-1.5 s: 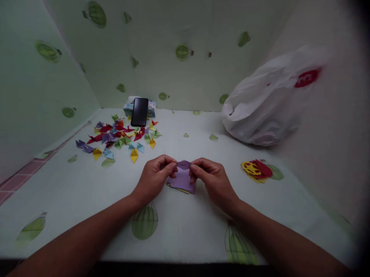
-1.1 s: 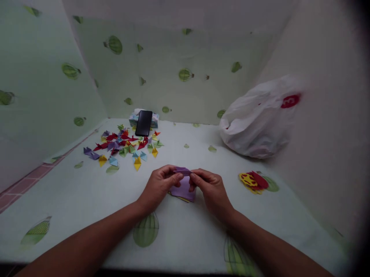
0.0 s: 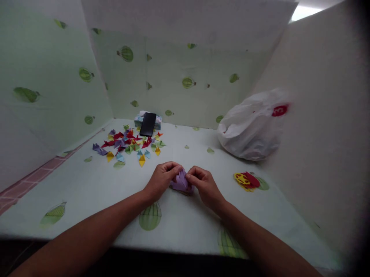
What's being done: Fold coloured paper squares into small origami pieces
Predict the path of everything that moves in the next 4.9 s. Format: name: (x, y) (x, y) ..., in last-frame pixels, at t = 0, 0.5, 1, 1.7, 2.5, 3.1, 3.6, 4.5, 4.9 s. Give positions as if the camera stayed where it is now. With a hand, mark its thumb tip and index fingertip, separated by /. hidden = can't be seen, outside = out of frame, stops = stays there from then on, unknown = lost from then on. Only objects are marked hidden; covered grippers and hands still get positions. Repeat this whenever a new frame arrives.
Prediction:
purple folded origami paper: (183, 178) (185, 177) (185, 178) (186, 180) (187, 184) (187, 178) (185, 177) stops
left hand: (183, 167)/(183, 173) (188, 174)/(184, 179) (188, 174)/(185, 182) (189, 177)/(186, 182) (191, 184)/(189, 190) (188, 179)/(183, 186) (184, 171)/(179, 178) (183, 167)/(182, 173) (184, 168)/(182, 175)

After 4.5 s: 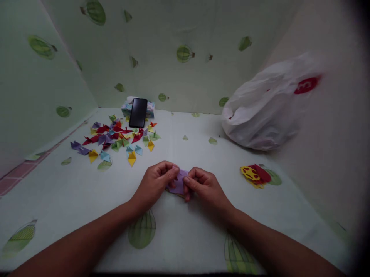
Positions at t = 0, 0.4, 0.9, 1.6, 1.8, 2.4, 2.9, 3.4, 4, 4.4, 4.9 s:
left hand: (180, 169)/(179, 175) (180, 169)/(179, 177) (181, 171)/(180, 179) (186, 180)/(181, 180) (184, 178)/(182, 181) (179, 177)/(181, 183) (179, 179)/(181, 183) (183, 179)/(181, 177) (182, 177)/(177, 174) (184, 180)/(181, 179) (181, 178)/(180, 180)
right hand: (182, 177)/(190, 185) (182, 178)/(189, 187) (186, 176)/(186, 183) (186, 181)/(188, 188) (187, 180)/(188, 188) (188, 180)/(188, 188) (186, 179)/(190, 182) (187, 181)/(187, 180) (189, 178)/(188, 177) (186, 177)/(190, 183) (187, 177)/(187, 184)

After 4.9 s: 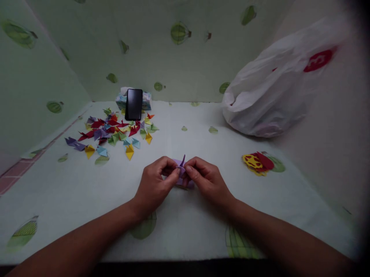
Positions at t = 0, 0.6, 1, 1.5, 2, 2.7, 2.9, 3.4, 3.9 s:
left hand: (179, 169)/(178, 172) (181, 169)/(181, 171) (183, 168)/(179, 164) (181, 172)/(180, 174) (183, 171)/(180, 177) (183, 166)/(181, 175) (184, 168)/(181, 175) (185, 174)/(182, 169) (178, 172)/(179, 171)
right hand: (185, 168)/(185, 175) (185, 167)/(185, 170) (185, 164)/(188, 170) (183, 168)/(186, 170) (183, 167)/(186, 170) (188, 162)/(186, 167) (187, 163)/(187, 169) (184, 171)/(189, 177) (183, 172)/(188, 176)

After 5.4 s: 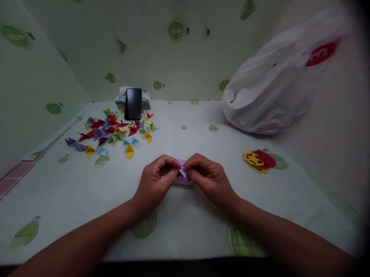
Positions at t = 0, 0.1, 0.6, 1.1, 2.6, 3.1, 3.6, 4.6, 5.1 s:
right hand: (188, 170)/(185, 173) (189, 170)/(185, 174) (188, 169)/(186, 172) (186, 168)/(187, 173) (185, 170)/(183, 173) (185, 169)/(186, 172) (187, 163)/(189, 168) (183, 168)/(184, 167) (187, 167)/(191, 168)

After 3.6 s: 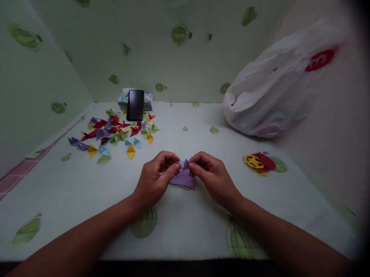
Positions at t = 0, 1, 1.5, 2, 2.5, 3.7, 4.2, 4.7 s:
right hand: (188, 164)/(190, 169) (184, 168)/(186, 168) (188, 167)/(192, 169) (185, 169)/(188, 171) (190, 169)/(190, 174) (184, 170)/(188, 174) (183, 171)/(187, 176) (186, 170)/(185, 167)

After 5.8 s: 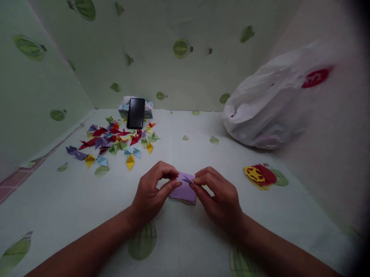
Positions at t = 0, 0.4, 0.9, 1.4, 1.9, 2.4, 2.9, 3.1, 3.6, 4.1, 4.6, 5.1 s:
purple folded origami paper: (187, 181) (187, 187) (186, 188) (187, 189) (187, 184) (185, 187) (186, 186) (185, 186) (186, 189) (186, 191) (188, 191) (185, 185)
left hand: (179, 179)/(178, 177) (183, 185)/(186, 186) (182, 184)/(183, 188) (184, 187)/(183, 191) (186, 182)/(183, 178) (185, 183)/(184, 187) (188, 185)/(183, 190) (189, 186)/(184, 191) (190, 196)/(190, 200) (192, 197)/(191, 204) (191, 193)/(184, 203) (186, 184)/(180, 193)
right hand: (195, 183)/(195, 191) (192, 187)/(190, 197) (191, 186)/(191, 197) (188, 188)/(190, 197) (189, 181)/(192, 190) (185, 186)/(190, 194) (186, 181)/(190, 194) (185, 183)/(190, 191) (183, 185)/(194, 198) (183, 186)/(193, 201) (186, 180)/(195, 201) (183, 188)/(194, 203)

